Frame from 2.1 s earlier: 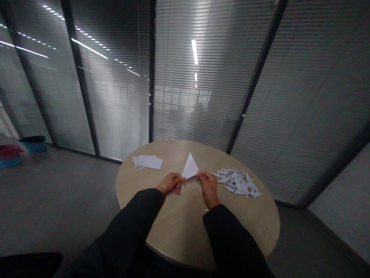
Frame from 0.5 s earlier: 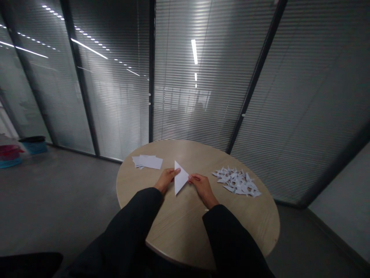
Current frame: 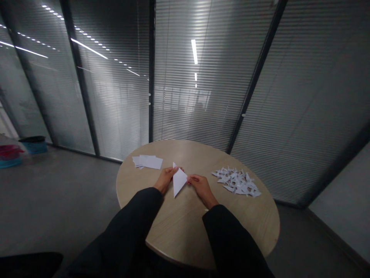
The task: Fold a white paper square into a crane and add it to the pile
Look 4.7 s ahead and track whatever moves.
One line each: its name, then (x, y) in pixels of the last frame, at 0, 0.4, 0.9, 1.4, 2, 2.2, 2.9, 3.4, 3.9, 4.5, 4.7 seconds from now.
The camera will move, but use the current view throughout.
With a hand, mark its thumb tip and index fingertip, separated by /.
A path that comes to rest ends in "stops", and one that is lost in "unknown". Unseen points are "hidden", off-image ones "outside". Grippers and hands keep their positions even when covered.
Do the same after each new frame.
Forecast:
white folded paper sheet: (179, 180) (178, 182) (178, 183) (182, 177) (184, 170) (185, 169) (180, 175) (183, 174) (186, 175) (189, 186) (189, 186)
left hand: (180, 168)/(183, 171) (178, 165)/(180, 167) (175, 163)/(177, 167) (182, 171)/(180, 178) (185, 174)/(181, 182) (184, 173)/(180, 179) (179, 169)/(177, 174) (184, 175)/(182, 176) (188, 178)/(187, 180) (190, 184)/(187, 186) (190, 183)/(186, 186)
right hand: (187, 178)/(186, 180) (186, 178)/(185, 181) (185, 180)/(185, 182) (190, 175)/(188, 177) (193, 173)/(192, 174) (193, 173)/(191, 174) (189, 179)/(186, 171) (186, 177)/(186, 179) stops

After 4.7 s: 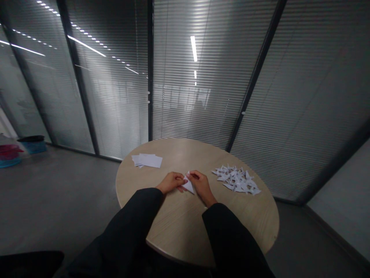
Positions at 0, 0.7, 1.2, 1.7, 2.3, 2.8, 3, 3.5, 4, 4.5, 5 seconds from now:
white folded paper sheet: (188, 185) (186, 182) (185, 176) (185, 176) (185, 176) (186, 175) (184, 176) (184, 179) (184, 178) (187, 173) (187, 172)
left hand: (190, 182)/(186, 184) (187, 178)/(184, 180) (185, 173)/(182, 173) (184, 174)/(181, 172) (183, 174)/(179, 169) (184, 171)/(185, 175) (184, 170)/(184, 178) (186, 173)/(186, 180) (187, 177)/(186, 181) (187, 178)/(186, 184) (186, 176)/(183, 183)
right hand: (187, 174)/(187, 176) (190, 172)/(190, 174) (192, 171)/(191, 173) (193, 171)/(192, 173) (193, 171)/(192, 173) (193, 170)/(193, 172) (193, 170)/(192, 173) (188, 173)/(188, 174) (189, 173)/(188, 174) (193, 171)/(191, 172) (193, 171)/(191, 172)

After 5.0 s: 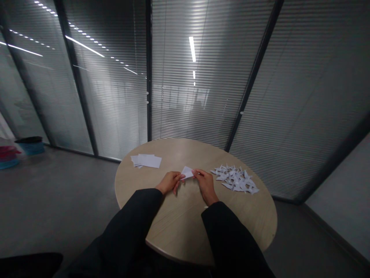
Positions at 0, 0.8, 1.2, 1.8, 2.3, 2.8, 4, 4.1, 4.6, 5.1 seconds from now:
white folded paper sheet: (187, 172) (182, 178) (182, 177) (182, 172) (185, 173) (181, 170) (184, 175) (185, 174) (190, 176) (188, 179)
left hand: (186, 175)/(183, 183) (182, 170)/(181, 177) (182, 170)/(182, 176) (179, 168)/(177, 174) (180, 171)/(180, 162) (180, 168)/(181, 169) (182, 170)/(185, 169) (183, 171)/(185, 168) (184, 181)/(187, 168) (185, 180)/(186, 173)
right hand: (193, 170)/(191, 172) (184, 177)/(183, 179) (184, 177)/(183, 179) (187, 174)/(187, 174) (189, 172)/(191, 178) (188, 172)/(190, 179) (186, 174)/(187, 175) (189, 172)/(189, 173) (195, 170)/(197, 168) (193, 172)/(194, 166)

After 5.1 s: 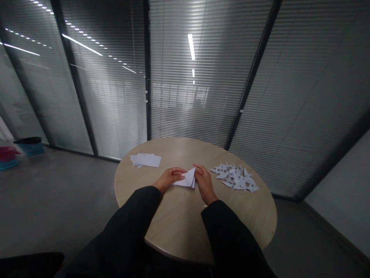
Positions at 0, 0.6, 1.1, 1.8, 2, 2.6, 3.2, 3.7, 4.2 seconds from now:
white folded paper sheet: (187, 178) (186, 179) (187, 182) (187, 182) (185, 184) (186, 183) (194, 175) (197, 172) (188, 177)
left hand: (185, 179)/(186, 173) (186, 176)/(185, 174) (187, 177)/(185, 179) (186, 177)/(184, 179) (186, 176)/(185, 179) (186, 176)/(184, 179) (183, 171)/(181, 176) (175, 164)/(176, 168) (184, 172)/(184, 174)
right hand: (192, 171)/(194, 165) (187, 174)/(190, 166) (186, 174)/(187, 173) (194, 168)/(193, 169) (192, 169)/(191, 170) (188, 171)/(188, 174) (199, 166)/(200, 170) (206, 166)/(207, 170) (194, 168)/(193, 169)

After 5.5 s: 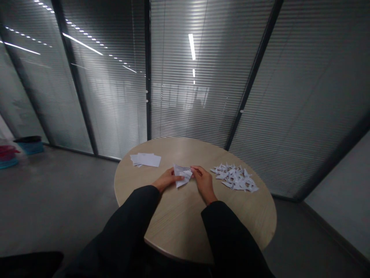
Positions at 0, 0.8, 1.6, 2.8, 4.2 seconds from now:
left hand: (184, 178)/(185, 171) (184, 177)/(187, 172) (183, 174)/(182, 174) (177, 166)/(177, 170) (180, 169)/(181, 171)
right hand: (192, 169)/(190, 167) (199, 170)/(195, 168) (186, 174)/(189, 168) (201, 166)/(198, 164) (188, 173)/(190, 166)

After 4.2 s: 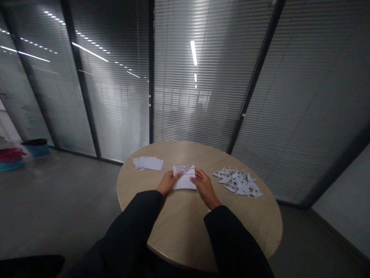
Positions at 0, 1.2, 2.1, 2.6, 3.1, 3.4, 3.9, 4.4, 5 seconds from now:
white folded paper sheet: (184, 178) (183, 181) (181, 183) stops
right hand: (190, 177)/(192, 169) (192, 180)/(186, 176) (186, 179)/(186, 174) (185, 180)/(187, 185) stops

